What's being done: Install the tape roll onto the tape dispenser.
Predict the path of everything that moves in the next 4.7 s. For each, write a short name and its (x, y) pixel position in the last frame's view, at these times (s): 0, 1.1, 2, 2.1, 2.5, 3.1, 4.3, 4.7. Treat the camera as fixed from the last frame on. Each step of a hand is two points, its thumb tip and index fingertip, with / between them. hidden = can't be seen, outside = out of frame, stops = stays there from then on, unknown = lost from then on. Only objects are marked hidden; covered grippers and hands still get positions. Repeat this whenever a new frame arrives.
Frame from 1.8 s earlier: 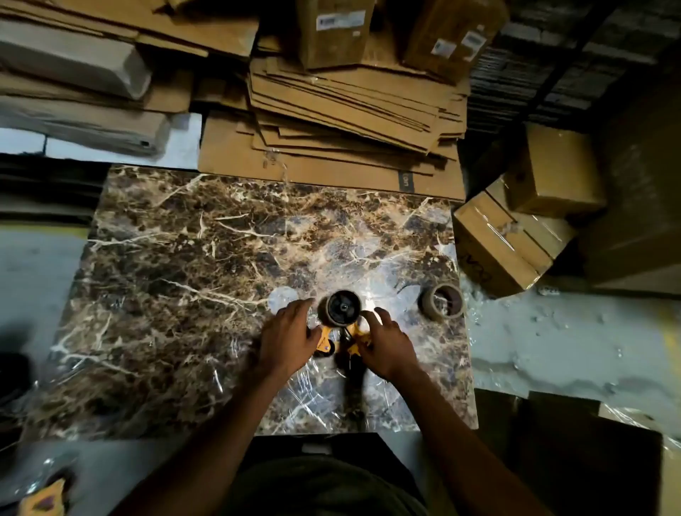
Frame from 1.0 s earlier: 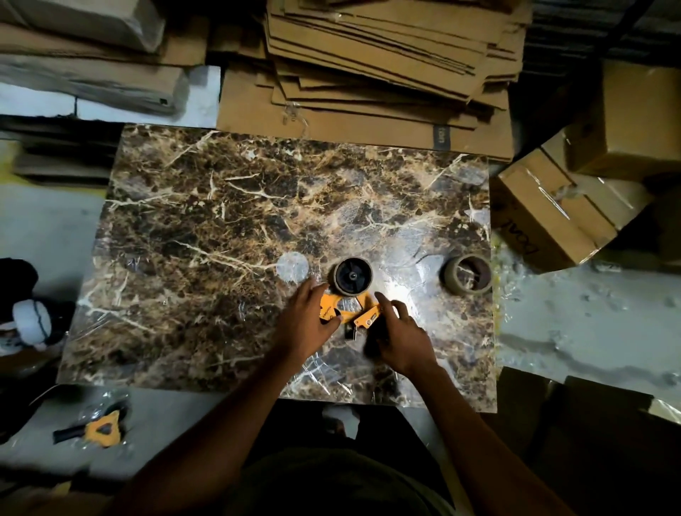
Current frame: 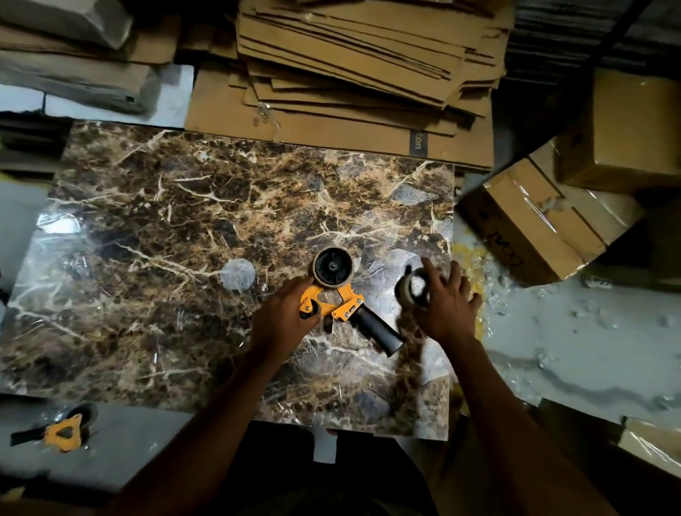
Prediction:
orange and black tape dispenser: (333, 299) (312, 298) (311, 300) (309, 301) (308, 305) (310, 311) (302, 301) (299, 299)
nearly empty tape roll: (333, 267) (318, 263) (317, 266) (316, 265) (317, 270) (320, 280) (300, 270) (302, 270)
tan tape roll: (419, 289) (388, 270) stops
left hand: (322, 316)/(309, 276) (308, 266)/(320, 228) (311, 263)/(320, 247) (311, 263)/(319, 244) (314, 268)/(316, 257) (314, 278)/(322, 267) (304, 282)/(327, 251) (303, 282)/(327, 247)
right hand: (414, 309)/(426, 261) (313, 270)/(324, 243) (316, 271)/(326, 227) (313, 274)/(322, 233) (316, 287)/(319, 242) (320, 289)/(323, 266) (291, 288)/(290, 259) (291, 289)/(293, 261)

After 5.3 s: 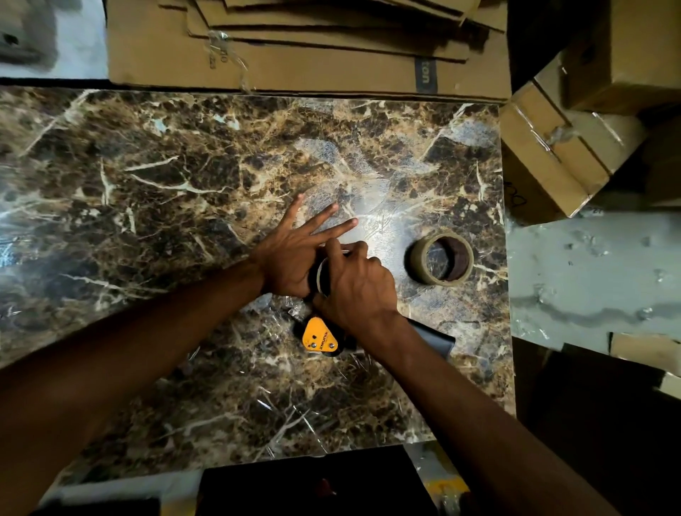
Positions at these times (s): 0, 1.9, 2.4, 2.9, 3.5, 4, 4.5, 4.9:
nearly empty tape roll: (340, 273) (341, 275) (342, 281) (387, 226) (406, 196) (409, 202) stops
tan tape roll: (442, 259) (442, 259) (442, 259) (442, 259) (442, 259) (442, 259) (441, 261) (432, 271)
right hand: (312, 296)/(335, 248) (310, 298)/(317, 248) (313, 292)/(310, 245) (349, 225)/(360, 166) (363, 210)/(391, 151) (499, 249)/(531, 210) (411, 283)/(446, 219) (405, 293)/(443, 225)

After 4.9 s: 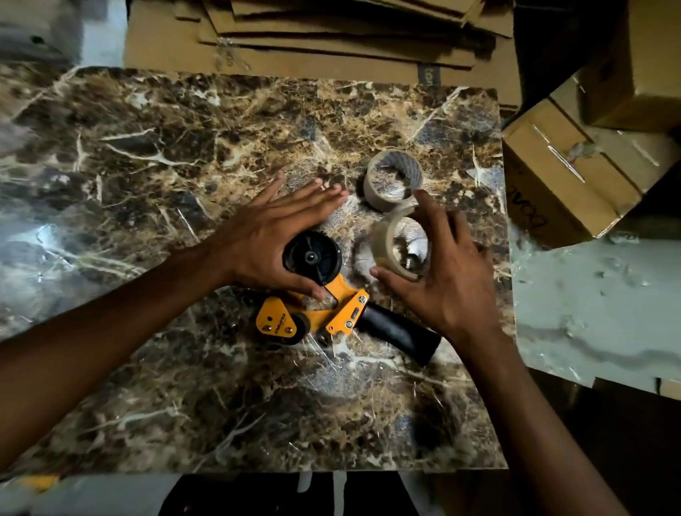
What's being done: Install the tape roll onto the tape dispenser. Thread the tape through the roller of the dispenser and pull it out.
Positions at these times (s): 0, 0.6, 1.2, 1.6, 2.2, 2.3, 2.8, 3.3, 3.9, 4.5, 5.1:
orange and black tape dispenser: (317, 301) (303, 301) (311, 301) (311, 301) (311, 301) (311, 301) (311, 301) (311, 301) (316, 306) (311, 312) (310, 313)
tan tape roll: (406, 244) (299, 251) (312, 252) (311, 258) (312, 258) (310, 259) (316, 260) stops
left hand: (326, 293)/(341, 190) (284, 282)/(282, 191) (296, 273)/(300, 193) (296, 281)/(293, 201) (304, 274)/(303, 205) (303, 272)/(301, 201) (300, 275)/(313, 205) (296, 267)/(322, 204) (314, 315)/(324, 251) (310, 308)/(321, 255) (262, 364)/(274, 347)
right hand: (372, 267)/(422, 193) (269, 283)/(298, 214) (273, 276)/(312, 211) (284, 283)/(310, 216) (291, 283)/(316, 217) (289, 283)/(312, 216) (339, 287)/(332, 228) (373, 266)/(356, 258) (356, 282)/(349, 287) (298, 343)/(311, 315) (299, 355)/(302, 303)

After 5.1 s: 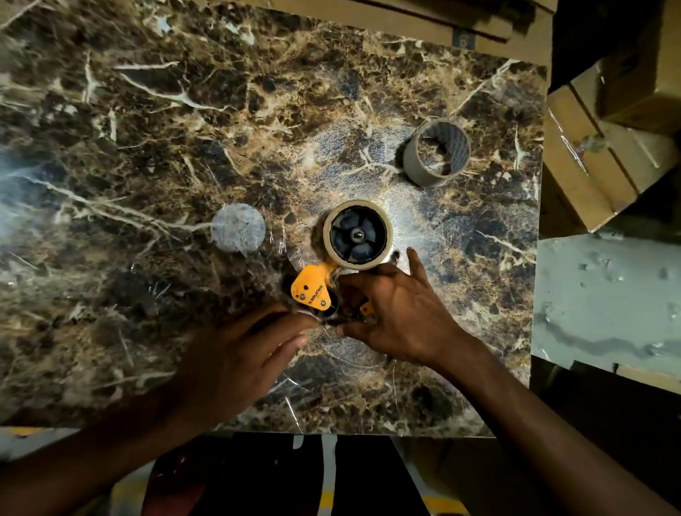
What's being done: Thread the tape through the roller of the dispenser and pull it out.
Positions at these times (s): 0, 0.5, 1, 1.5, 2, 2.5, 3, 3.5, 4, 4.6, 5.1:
left hand: (303, 331)/(313, 315) (333, 358)/(348, 296) (339, 349)/(351, 287) (374, 355)/(357, 275) (371, 354)/(360, 283) (348, 406)/(337, 334) (344, 396)/(344, 330) (350, 390)/(339, 328) (338, 389)/(332, 326) (332, 395)/(334, 334) (316, 426)/(330, 366)
right hand: (335, 324)/(337, 273) (348, 342)/(339, 290) (349, 347)/(342, 295) (352, 342)/(343, 291) (353, 320)/(329, 269) (340, 308)/(328, 284) (348, 303)/(350, 308) (340, 313)/(356, 326) (374, 342)/(359, 295) (394, 315)/(395, 287) (394, 314)/(396, 286)

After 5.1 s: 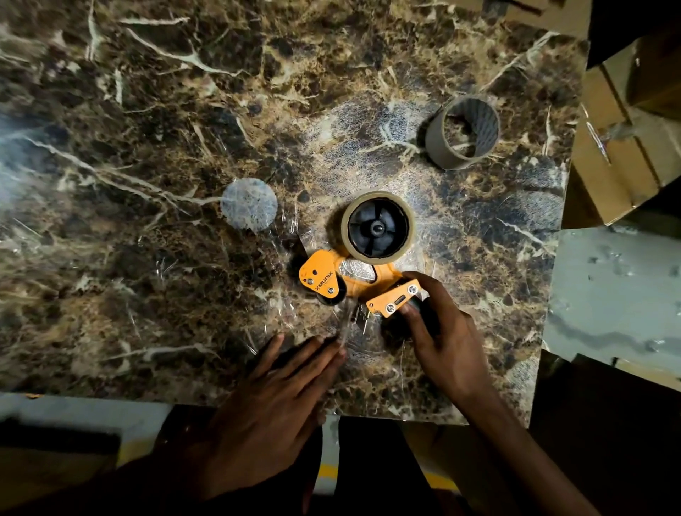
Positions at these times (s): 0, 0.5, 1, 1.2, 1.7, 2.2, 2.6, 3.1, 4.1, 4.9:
orange and black tape dispenser: (361, 277) (362, 276) (360, 275) (360, 266) (349, 229) (345, 229) (348, 227) (347, 231) (350, 231) (364, 206)
tan tape roll: (378, 227) (377, 225) (377, 225) (376, 218) (368, 183) (370, 182) (372, 182) (368, 185) (371, 184) (392, 172)
left hand: (323, 407)/(338, 349) (316, 414)/(330, 355) (333, 442)/(323, 344) (328, 435)/(322, 336) (323, 387)/(313, 306) (324, 383)/(312, 302) (315, 354)/(302, 283) (302, 316)/(299, 278) (325, 308)/(327, 267) (332, 265)/(335, 217)
right hand: (408, 302)/(411, 273) (409, 297)/(413, 272) (360, 341)/(349, 287) (373, 312)/(354, 270) (353, 284)/(323, 181) (325, 268)/(288, 208) (311, 253)/(287, 204) (363, 287)/(381, 215) (380, 286)/(366, 212) (386, 287)/(386, 195)

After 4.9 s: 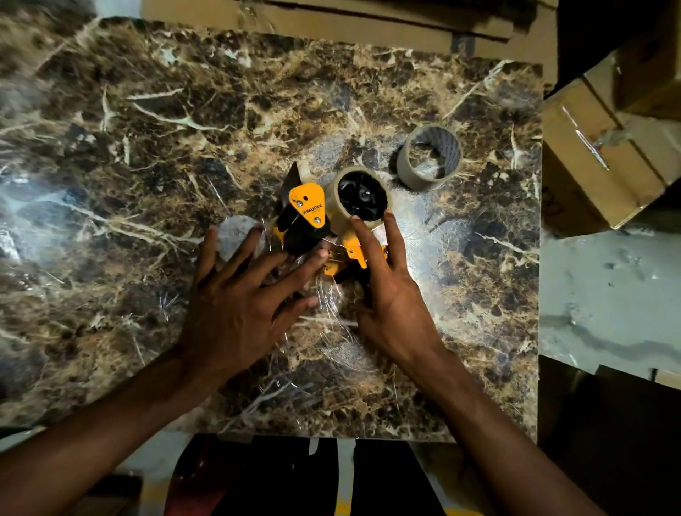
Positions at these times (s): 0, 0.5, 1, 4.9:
orange and black tape dispenser: (336, 231) (344, 222) (334, 233) (343, 265)
tan tape roll: (358, 199) (364, 192) (366, 209) (316, 206)
left hand: (310, 288)/(309, 243) (308, 254)/(329, 217) (252, 260)/(284, 244) unknown
right hand: (367, 305)/(355, 220) (351, 279)/(381, 208) (330, 292)/(332, 291) (301, 325)/(322, 307)

